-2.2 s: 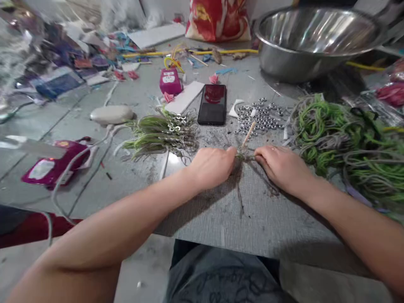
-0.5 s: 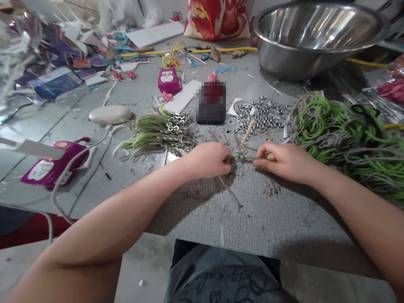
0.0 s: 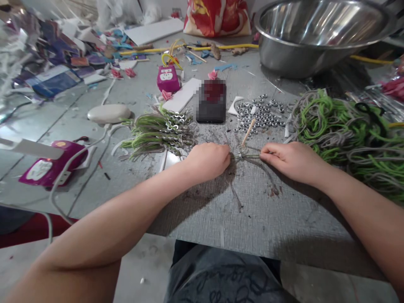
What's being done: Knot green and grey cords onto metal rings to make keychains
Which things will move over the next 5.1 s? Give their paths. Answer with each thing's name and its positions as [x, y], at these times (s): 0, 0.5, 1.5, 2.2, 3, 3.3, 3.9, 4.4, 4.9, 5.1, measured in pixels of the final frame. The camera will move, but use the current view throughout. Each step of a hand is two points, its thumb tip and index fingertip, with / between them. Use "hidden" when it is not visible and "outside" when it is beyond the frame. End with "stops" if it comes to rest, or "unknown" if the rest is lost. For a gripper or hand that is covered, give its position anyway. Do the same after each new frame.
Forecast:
left hand: [226, 156]/[220, 160] [239, 166]/[226, 161] [238, 162]/[225, 161] [233, 158]/[232, 157] [241, 164]/[230, 158] [240, 174]/[229, 154] [238, 197]/[239, 151] [245, 189]/[241, 150] [244, 172]/[239, 143] [245, 172]/[240, 144]
right hand: [262, 155]/[263, 160] [253, 163]/[259, 159] [251, 162]/[255, 152] [249, 157]/[251, 160] [251, 159]/[253, 159] [246, 170]/[254, 158] [251, 176]/[258, 170] [263, 140]/[257, 131] [262, 140]/[256, 128] [251, 129]/[249, 113]

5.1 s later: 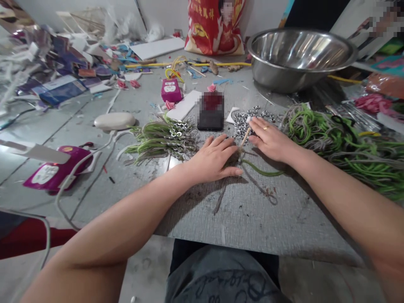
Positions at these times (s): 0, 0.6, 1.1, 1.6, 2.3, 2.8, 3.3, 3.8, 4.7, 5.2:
pile of metal rings: [254, 122] [255, 122] [251, 128] stops
left hand: [243, 175]/[238, 150] [243, 172]/[237, 150] [240, 170]/[235, 149] [240, 170]/[235, 149] [240, 168]/[235, 149] [240, 165]/[238, 150] [224, 156]/[235, 157] [228, 156]/[234, 161] [230, 166]/[234, 172] [226, 158]/[233, 163]
right hand: [246, 137]/[245, 122] [242, 143]/[241, 130] [252, 113]/[259, 108] [263, 111]/[252, 111] [251, 102]/[244, 102] [261, 123]/[259, 125] [258, 142]/[253, 142] [260, 142]/[260, 147] [240, 171]/[242, 175] [261, 153]/[262, 158]

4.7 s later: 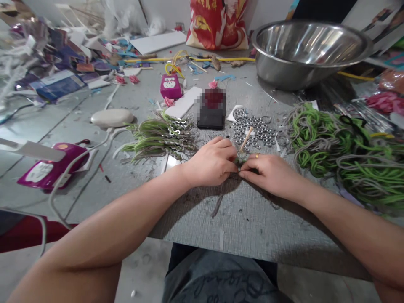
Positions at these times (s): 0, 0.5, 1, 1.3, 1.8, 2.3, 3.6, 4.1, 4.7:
green and grey knotted cord keychain: [241, 162] [242, 162] [243, 162] [245, 158] [248, 159] [244, 159] [242, 166] stops
left hand: [231, 166]/[234, 173] [227, 159]/[233, 163] [221, 145]/[229, 148] [233, 154]/[236, 156] [248, 166]/[243, 162] [243, 156]/[235, 166] [233, 172]/[232, 170] [235, 171]/[232, 170] [234, 169]/[231, 171]
right hand: [241, 172]/[242, 176] [264, 154]/[264, 159] [280, 172]/[284, 177] [263, 155]/[267, 155] [257, 149]/[261, 150] [249, 161]/[236, 154] [248, 168]/[248, 172] [245, 169]/[243, 172] [243, 170]/[243, 170]

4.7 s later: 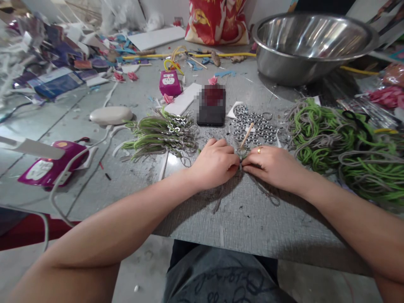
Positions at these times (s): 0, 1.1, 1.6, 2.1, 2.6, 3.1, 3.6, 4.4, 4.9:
green and grey knotted cord keychain: [241, 163] [234, 163] [231, 164] [226, 161] [226, 158] [233, 161] [241, 164] stops
left hand: [235, 166]/[232, 169] [212, 164]/[212, 167] [200, 166]/[198, 169] [197, 161]/[203, 162] [204, 133]/[209, 131] [227, 146]/[232, 140] [240, 149]/[245, 136] [239, 156]/[241, 160] [236, 159]/[239, 164]
right hand: [244, 167]/[243, 167] [242, 169]/[242, 166] [244, 168]/[242, 166] [233, 189]/[223, 170] [232, 192]/[223, 172] [238, 168]/[236, 159] [243, 159]/[242, 161] [247, 153]/[251, 163] [246, 159]/[248, 162]

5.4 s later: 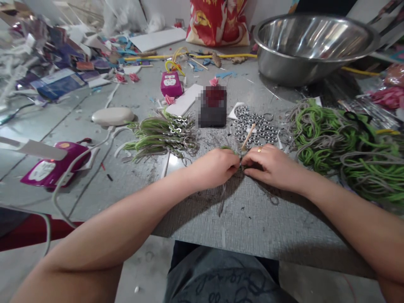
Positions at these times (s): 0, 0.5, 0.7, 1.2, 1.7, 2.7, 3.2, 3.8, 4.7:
left hand: [233, 167]/[234, 173] [235, 165]/[234, 172] [235, 166]/[234, 171] [235, 166]/[234, 172] [237, 170]/[237, 167] [237, 170]/[237, 167] [236, 171]/[236, 167] [235, 171]/[238, 166] [217, 166]/[216, 169]
right hand: [245, 170]/[245, 168] [243, 169]/[244, 168] [246, 166]/[247, 169] [245, 168]/[248, 173] [247, 168]/[249, 173] [250, 165]/[253, 168] [269, 156]/[272, 160] [265, 156]/[263, 158] [239, 173]/[240, 170]

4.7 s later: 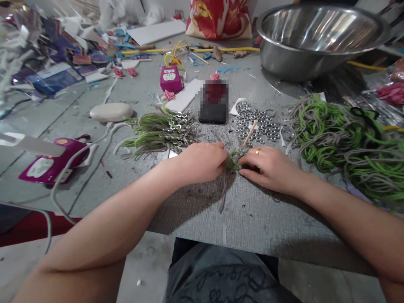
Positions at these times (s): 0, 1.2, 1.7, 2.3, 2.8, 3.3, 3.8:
green and grey knotted cord keychain: [234, 161] [243, 162] [242, 160] [247, 161] [247, 164] [244, 162] [243, 162]
left hand: [218, 164]/[217, 167] [222, 168]/[238, 161] [217, 163]/[227, 160] [238, 168]/[237, 162] [238, 171]/[238, 164] stops
right hand: [240, 171]/[241, 168] [260, 160]/[262, 164] [261, 161]/[263, 164] [258, 188]/[255, 190] [258, 188]/[256, 190] [248, 157]/[248, 160] [246, 166]/[240, 168]

